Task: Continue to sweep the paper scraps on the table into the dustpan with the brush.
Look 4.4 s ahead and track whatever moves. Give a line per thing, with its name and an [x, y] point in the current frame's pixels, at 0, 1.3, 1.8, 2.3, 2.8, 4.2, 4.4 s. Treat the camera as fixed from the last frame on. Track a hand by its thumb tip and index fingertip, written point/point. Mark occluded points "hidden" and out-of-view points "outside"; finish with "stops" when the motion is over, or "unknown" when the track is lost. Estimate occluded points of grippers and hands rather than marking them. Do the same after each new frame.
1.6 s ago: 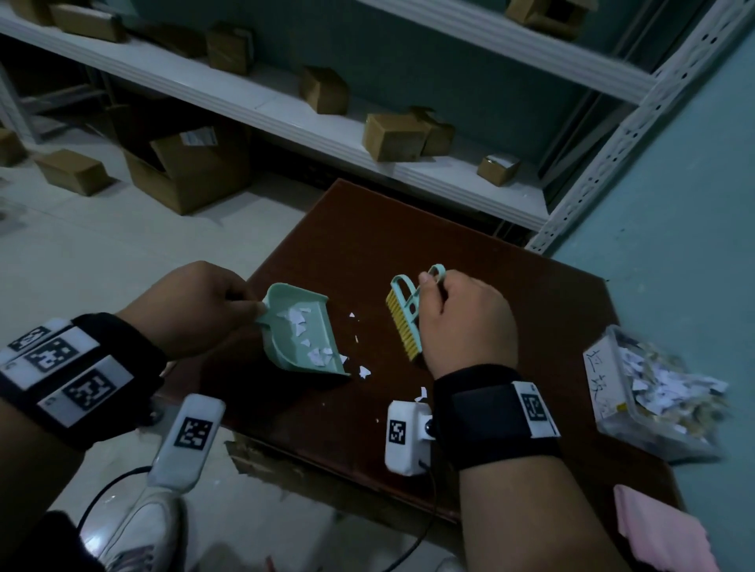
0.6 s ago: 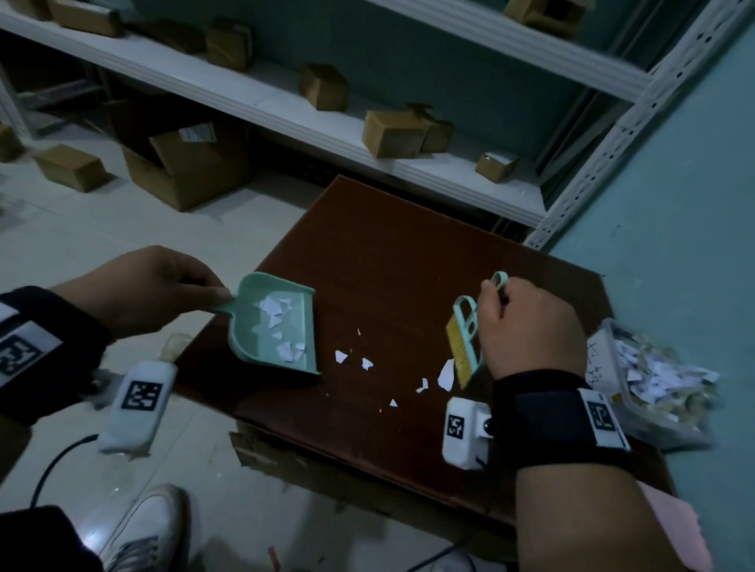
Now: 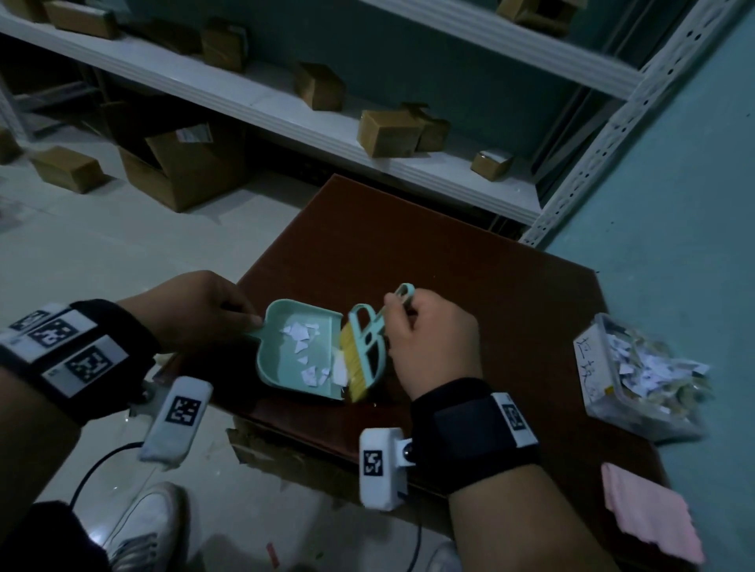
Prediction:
mint green dustpan: [298, 347] [286, 350] [255, 360] [260, 363] [241, 354] [295, 363] [295, 363]
green brush with yellow bristles: [366, 346] [377, 317] [350, 364] [361, 341] [341, 355] [397, 346] [352, 350]
white paper scraps: [310, 355] [290, 353] [260, 361] [265, 366] [247, 358] [301, 367] [301, 367]
left hand: [264, 320]/[254, 326] [245, 312]/[244, 322] [218, 322]/[216, 333] [223, 337]/[216, 345] [207, 317]/[200, 323] [259, 334]/[251, 342] [259, 334]/[252, 341]
right hand: [390, 290]/[394, 323] [412, 273]/[408, 299] [365, 306]/[373, 336] [386, 285]/[390, 316] [355, 301]/[366, 335] [409, 290]/[417, 316] [375, 294]/[378, 321]

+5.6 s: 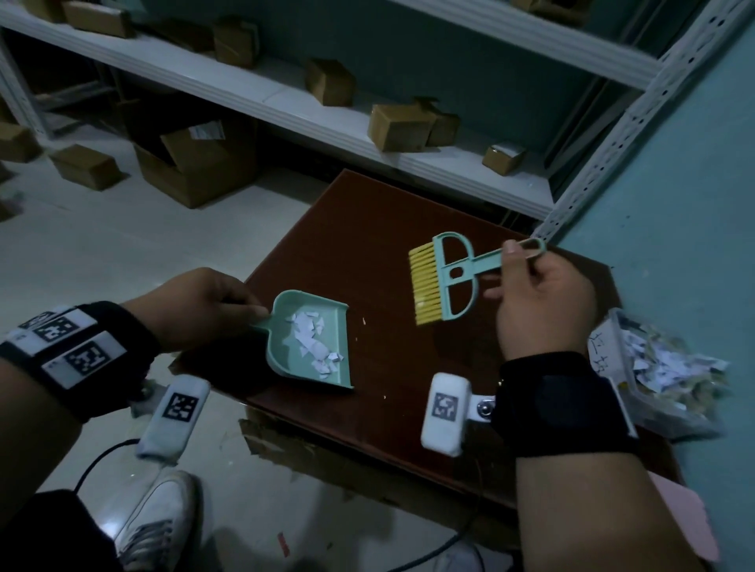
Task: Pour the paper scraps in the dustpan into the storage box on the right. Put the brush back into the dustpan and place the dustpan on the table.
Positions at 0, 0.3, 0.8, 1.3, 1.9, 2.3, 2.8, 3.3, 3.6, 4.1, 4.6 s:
mint green dustpan: [307, 337] [358, 329] [531, 318] [625, 295] [633, 294] [640, 288] [557, 266] [349, 282] [307, 282] [304, 293] [294, 283]
green brush with yellow bristles: [451, 275] [579, 263] outside outside outside outside [723, 295] [511, 257] [432, 253] [337, 248] [300, 280]
white paper scraps: [314, 342] [376, 337] [628, 349] outside outside outside hidden hidden hidden hidden hidden
left hand: [268, 310]/[263, 320] [322, 303]/[317, 316] [524, 295]/[519, 309] [689, 269]/[663, 268] [694, 262]/[664, 265] [691, 259]/[667, 264] [577, 243]/[556, 258] [312, 284]/[309, 312] [272, 300]/[283, 314] [251, 285]/[275, 330] [231, 279]/[271, 334]
right hand: [513, 237]/[495, 261] [694, 255]/[641, 283] outside outside outside outside outside [591, 264]/[570, 281] [495, 253]/[474, 258] [355, 275]/[354, 248] [296, 301]/[292, 280]

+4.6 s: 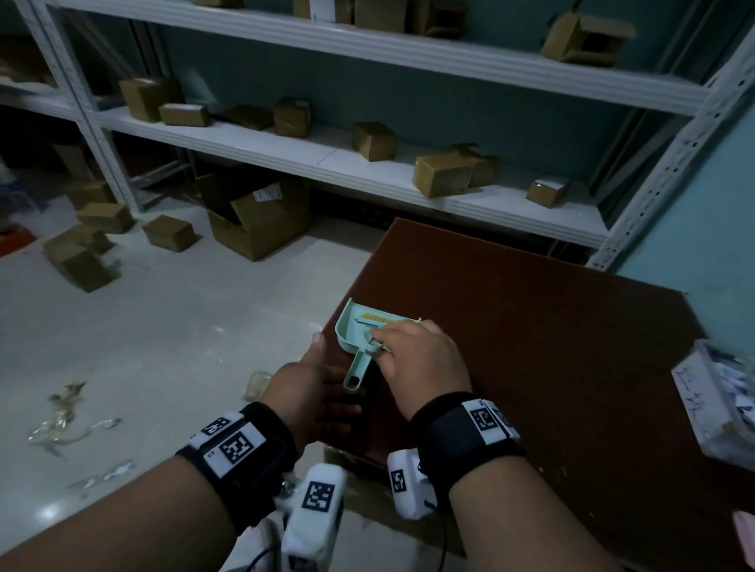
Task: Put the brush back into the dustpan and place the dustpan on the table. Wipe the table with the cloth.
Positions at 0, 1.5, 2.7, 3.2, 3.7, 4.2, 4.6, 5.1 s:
pink cloth: [746, 533] [746, 533] [746, 533] [746, 533] outside [547, 487] [515, 440] [471, 350]
left hand: [322, 331]/[356, 379] [317, 332]/[353, 378] [412, 358]/[403, 350] [560, 424]/[517, 380] [606, 477]/[568, 423] [478, 455]/[465, 413] [468, 433]/[457, 390] [466, 432]/[457, 382]
right hand: [379, 348]/[372, 328] [363, 366]/[347, 346] [583, 432]/[547, 384] [744, 536]/[720, 492] outside [555, 518]/[547, 506] [520, 472]/[504, 425] [470, 360]/[470, 349]

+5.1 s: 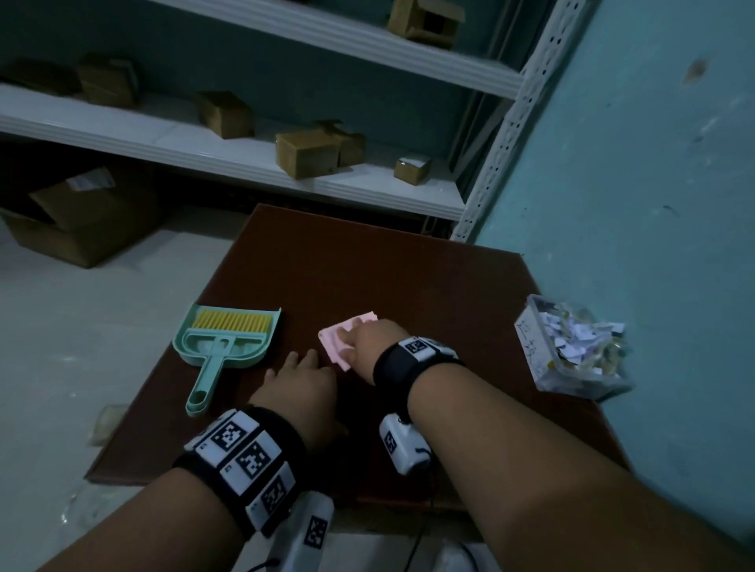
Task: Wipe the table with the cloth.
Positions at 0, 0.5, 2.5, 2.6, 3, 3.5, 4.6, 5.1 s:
pink cloth: [347, 339] [347, 293] [351, 313] [374, 313] [463, 321] [479, 327] [340, 357] [467, 364]
right hand: [344, 351]/[345, 338] [355, 296]/[363, 296] [355, 321]/[352, 309] [374, 318]/[373, 307] [466, 332]/[468, 319] [477, 340]/[476, 319] [329, 376]/[332, 348] [465, 382]/[456, 365]

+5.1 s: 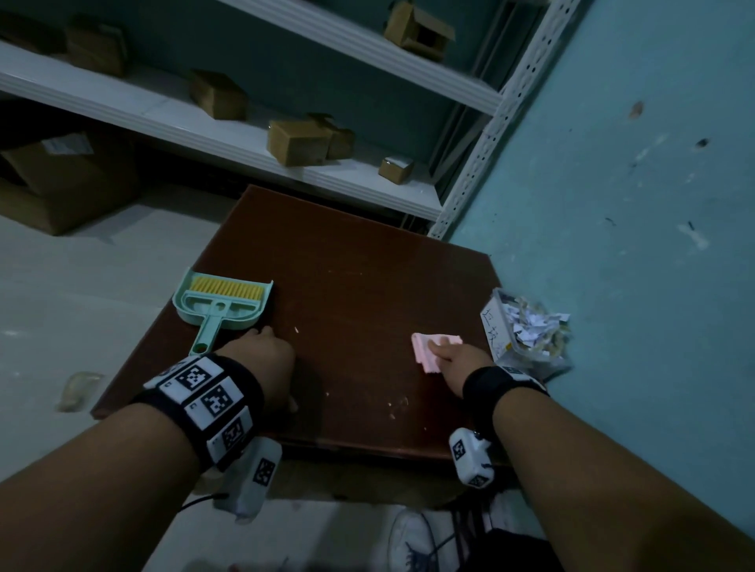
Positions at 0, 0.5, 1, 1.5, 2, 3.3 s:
pink cloth: [435, 350] [456, 376] [343, 383] [339, 395] [468, 419] [529, 411]
left hand: [299, 401]/[279, 355] [290, 413]/[277, 363] [277, 420]/[269, 378] [271, 429]/[263, 379] [280, 426]/[268, 373] [351, 441]/[349, 381]
right hand: [436, 356]/[428, 344] [458, 391]/[453, 365] [342, 426]/[330, 374] [350, 444]/[321, 383] [477, 458]/[454, 401] [525, 440]/[523, 398]

